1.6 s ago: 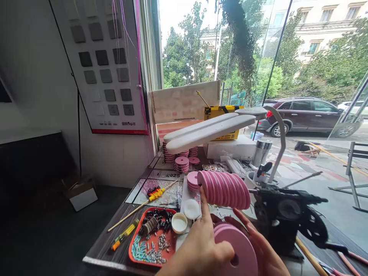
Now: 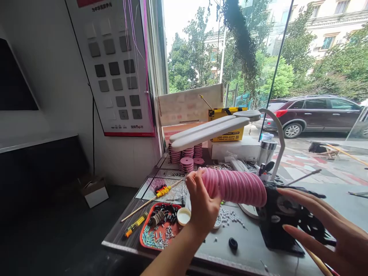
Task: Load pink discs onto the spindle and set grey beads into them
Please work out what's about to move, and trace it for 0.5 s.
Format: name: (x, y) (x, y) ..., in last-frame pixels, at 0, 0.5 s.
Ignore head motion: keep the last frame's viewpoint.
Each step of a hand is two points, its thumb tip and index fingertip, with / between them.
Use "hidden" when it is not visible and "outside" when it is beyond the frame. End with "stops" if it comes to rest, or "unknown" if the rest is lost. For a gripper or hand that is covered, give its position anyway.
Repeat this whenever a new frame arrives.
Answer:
left hand: (213, 190)/(204, 169) (217, 205)/(202, 175)
right hand: (285, 223)/(278, 191) (258, 200)/(253, 171)

